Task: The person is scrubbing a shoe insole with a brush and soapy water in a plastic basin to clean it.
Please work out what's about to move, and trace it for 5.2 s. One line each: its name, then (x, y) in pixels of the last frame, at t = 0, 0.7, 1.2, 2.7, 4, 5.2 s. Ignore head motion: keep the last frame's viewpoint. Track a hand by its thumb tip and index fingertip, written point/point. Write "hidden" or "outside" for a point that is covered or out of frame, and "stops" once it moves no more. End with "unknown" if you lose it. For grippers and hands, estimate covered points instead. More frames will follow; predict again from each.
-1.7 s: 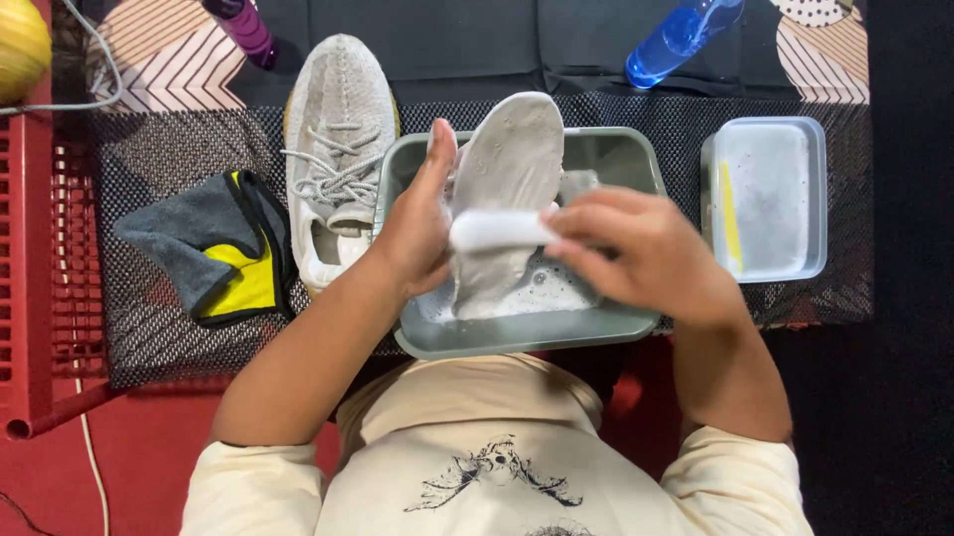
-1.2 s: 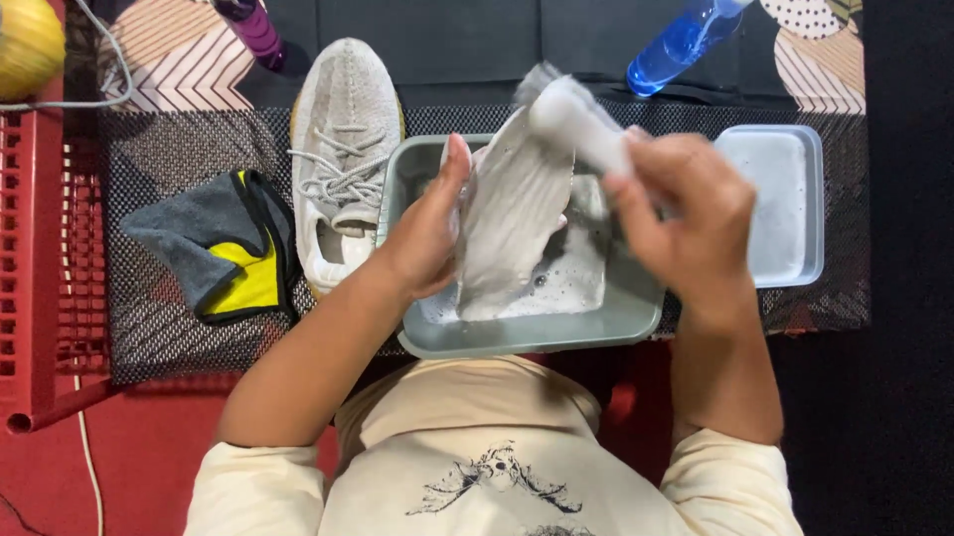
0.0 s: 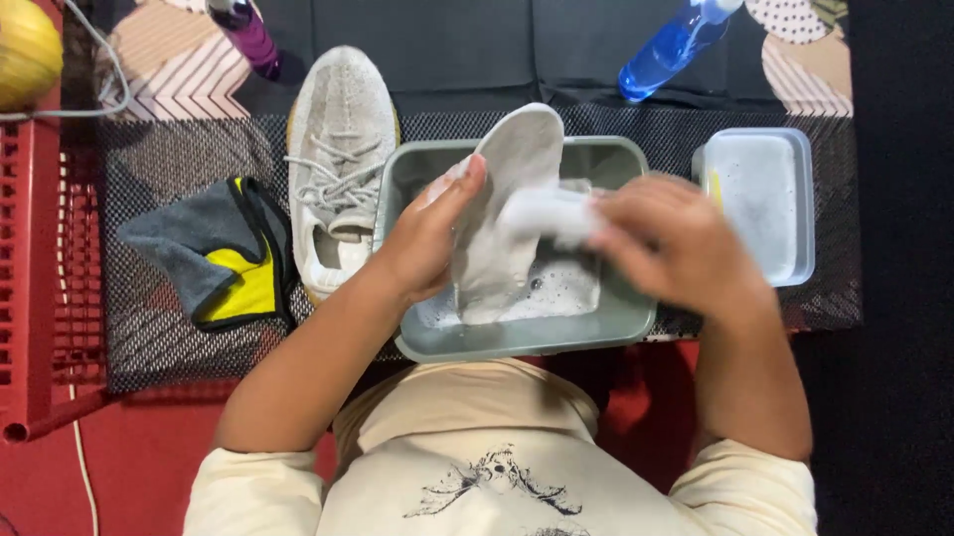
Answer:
gray and white shoe insole: (504, 208) (508, 200) (499, 187) (514, 146) (479, 146) (465, 144)
white scrub brush: (569, 219) (534, 280) (531, 270) (563, 193) (536, 277) (553, 265)
left hand: (491, 154)/(485, 160) (519, 164)/(505, 151) (494, 171)/(489, 145) (448, 126)/(508, 142) (409, 136)/(512, 139) (385, 153)/(501, 130)
right hand: (595, 230)/(596, 220) (555, 286)/(547, 275) (552, 285)/(543, 266) (586, 223)/(584, 199) (566, 289)/(559, 269) (576, 283)/(568, 256)

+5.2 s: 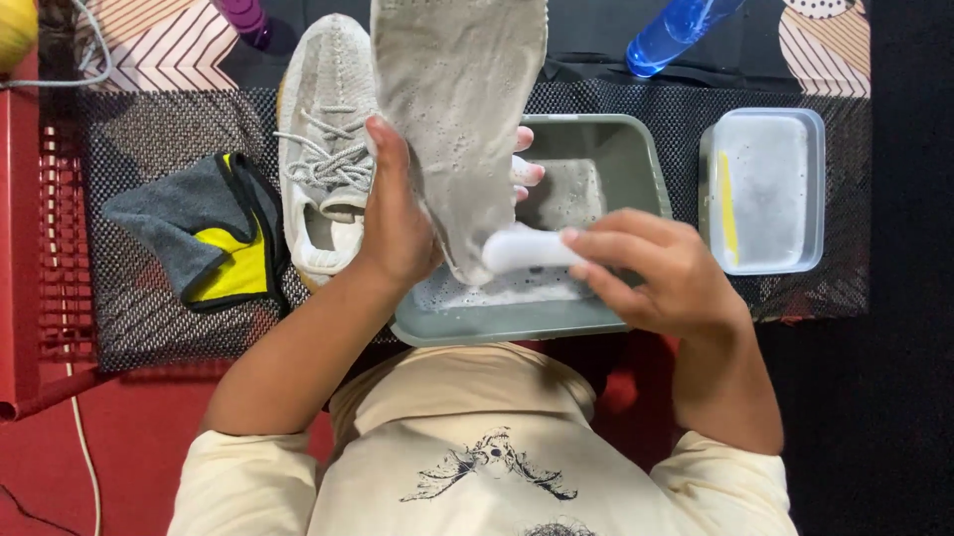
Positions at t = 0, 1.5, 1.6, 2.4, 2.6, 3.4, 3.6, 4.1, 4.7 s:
gray and white shoe insole: (459, 119) (490, 118) (470, 120) (469, 122) (453, 119) (461, 116) (465, 120) (499, 138) (485, 142)
white scrub brush: (552, 249) (523, 232) (515, 253) (558, 243) (537, 264) (543, 265) (558, 253) (527, 253) (537, 256)
left hand: (373, 127)/(499, 104) (403, 127)/(511, 104) (385, 116)/(512, 111) (385, 121)/(504, 97) (363, 131)/(475, 89) (371, 137)/(482, 103) (375, 138)/(488, 101) (411, 149)/(462, 137) (401, 110)/(522, 121)
right hand: (575, 268)/(567, 239) (551, 257)/(551, 235) (544, 276)/(534, 256) (590, 267)/(578, 239) (570, 280)/(550, 260) (577, 285)/(557, 260) (589, 275)/(582, 245) (555, 259)/(543, 248) (569, 276)/(557, 248)

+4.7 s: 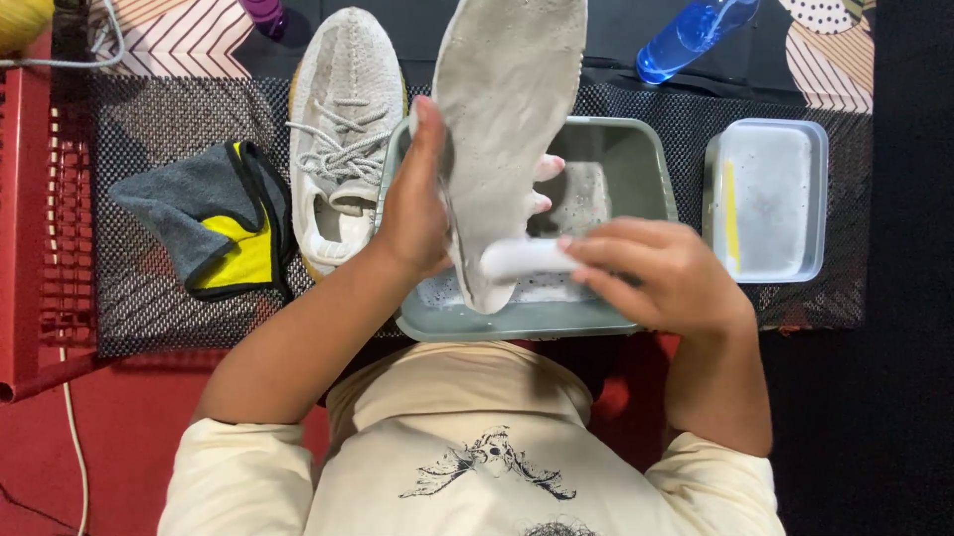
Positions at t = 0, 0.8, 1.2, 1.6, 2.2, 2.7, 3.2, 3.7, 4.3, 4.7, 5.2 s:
gray and white shoe insole: (499, 141) (476, 127) (498, 138) (502, 135) (487, 128) (525, 141) (542, 152) (534, 167) (536, 153) (527, 146) (538, 165)
white scrub brush: (546, 256) (547, 269) (531, 243) (542, 225) (550, 227) (556, 200) (571, 207) (605, 178) (563, 242) (557, 273) (572, 184)
left hand: (419, 106)/(535, 122) (403, 97)/(512, 94) (424, 103)/(516, 97) (421, 111)/(531, 106) (405, 118)/(517, 94) (440, 121)/(550, 116) (457, 133)/(522, 138) (476, 115)/(548, 121) (447, 116)/(514, 129) (442, 113)/(558, 134) (469, 126)/(562, 144)
right hand: (576, 278)/(565, 249) (580, 287)/(570, 267) (558, 265)/(558, 239) (567, 249)/(570, 223) (585, 248)/(577, 224) (585, 220)/(585, 198) (604, 235)/(594, 213) (627, 209)/(631, 187) (590, 257)/(592, 233) (588, 289)/(586, 261) (600, 201)/(606, 178)

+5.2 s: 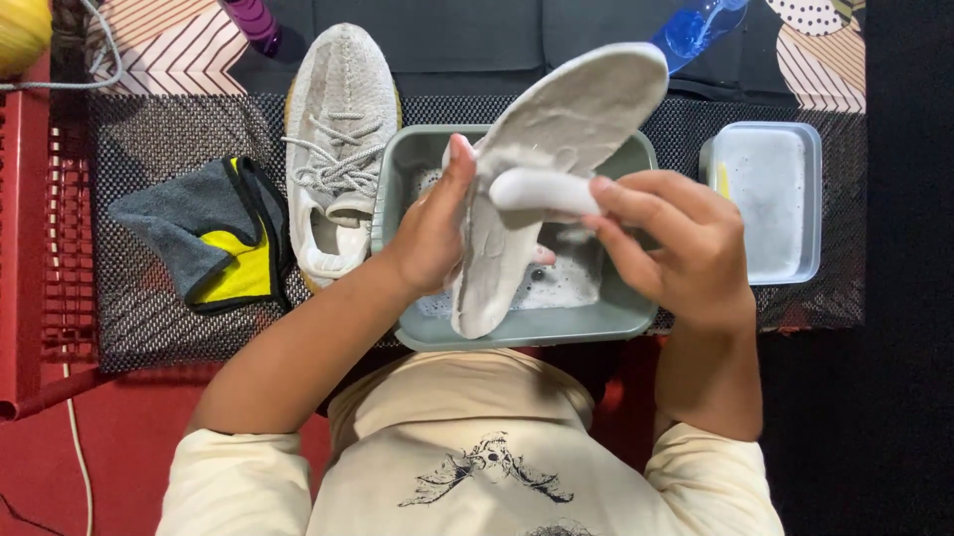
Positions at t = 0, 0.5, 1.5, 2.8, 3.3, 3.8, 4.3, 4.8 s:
gray and white shoe insole: (529, 176) (527, 163) (535, 189) (538, 198) (540, 186) (532, 181) stops
white scrub brush: (563, 194) (577, 225) (651, 147) (610, 200) (572, 222) (597, 209) (547, 237) (646, 137)
left hand: (458, 140)/(553, 154) (452, 151)/(499, 163) (482, 153)/(557, 138) (484, 163)/(564, 152) (500, 152)/(542, 136) (456, 159)/(492, 149) (459, 151)/(492, 145) (461, 149)/(536, 127)
right hand: (591, 210)/(596, 188) (601, 245)/(606, 229) (647, 186)/(677, 160) (629, 224)/(646, 201) (607, 236)/(618, 221) (614, 236)/(624, 216) (576, 256)/(571, 239) (654, 169)/(685, 151)

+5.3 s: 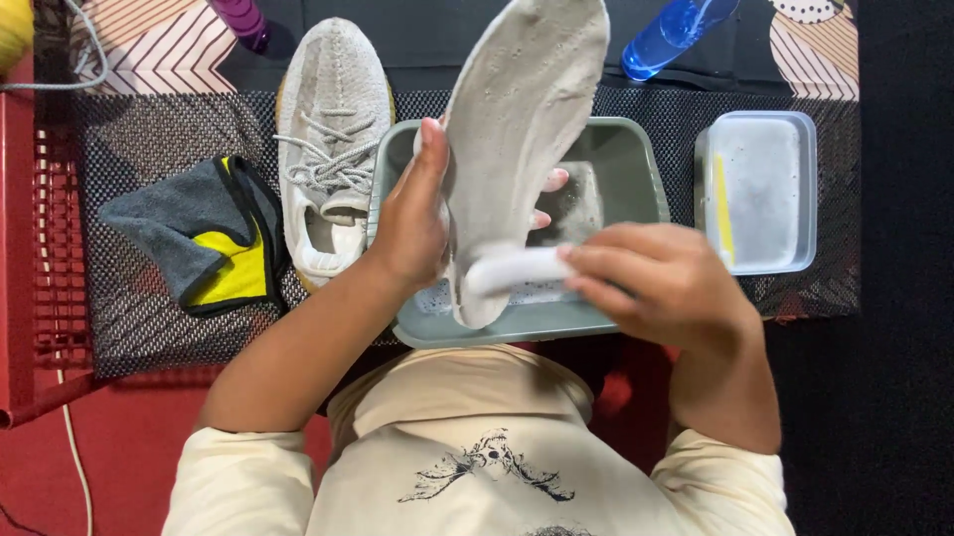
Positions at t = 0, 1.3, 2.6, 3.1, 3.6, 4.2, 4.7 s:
gray and white shoe insole: (507, 149) (495, 151) (464, 137) (475, 137) (462, 138) (510, 153) (523, 182)
white scrub brush: (537, 266) (523, 288) (544, 291) (554, 280) (522, 284) (584, 190) (581, 159)
left hand: (430, 124)/(515, 108) (446, 146)/(467, 127) (396, 124)/(474, 89) (404, 135)/(464, 90) (375, 123)/(503, 110) (440, 138)/(476, 129) (436, 140)/(544, 126)
right hand: (569, 281)/(569, 260) (556, 287)/(550, 279) (579, 303)/(563, 279) (592, 295)/(579, 269) (555, 294)/(540, 274) (622, 213)/(620, 187) (601, 187)/(619, 161)

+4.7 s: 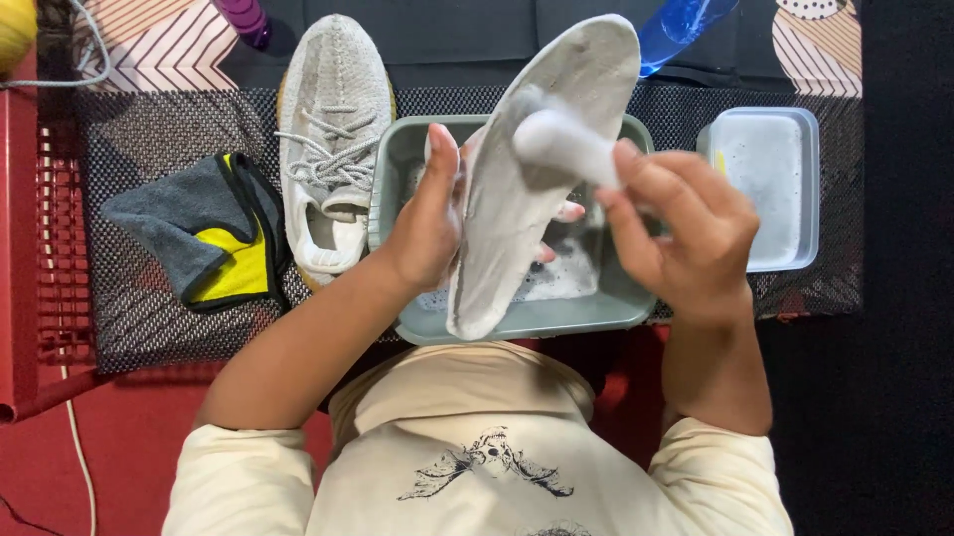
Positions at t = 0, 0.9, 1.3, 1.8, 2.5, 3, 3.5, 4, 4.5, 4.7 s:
gray and white shoe insole: (526, 176) (538, 180) (541, 183) (564, 162) (538, 136) (534, 133) (548, 157) (538, 189) (544, 195) (544, 206)
white scrub brush: (584, 153) (627, 186) (620, 199) (675, 218) (556, 272) (563, 265) (611, 215) (595, 232) (620, 244) (644, 233)
left hand: (439, 133)/(547, 120) (463, 137)/(567, 143) (473, 138)/(579, 155) (566, 226)/(526, 77) (516, 133)/(503, 86) (501, 129)/(506, 81) (533, 145)/(525, 106) (542, 192)/(526, 136) (532, 224)/(531, 170) (484, 272)/(502, 228)
right hand: (605, 181)/(623, 155) (642, 221)/(663, 191) (631, 232)/(654, 208) (667, 262)/(699, 226) (578, 284)/(575, 264) (593, 280)/(587, 256) (632, 241)/(627, 210) (617, 252)/(612, 229) (647, 269)/(645, 242) (670, 259)/(671, 231)

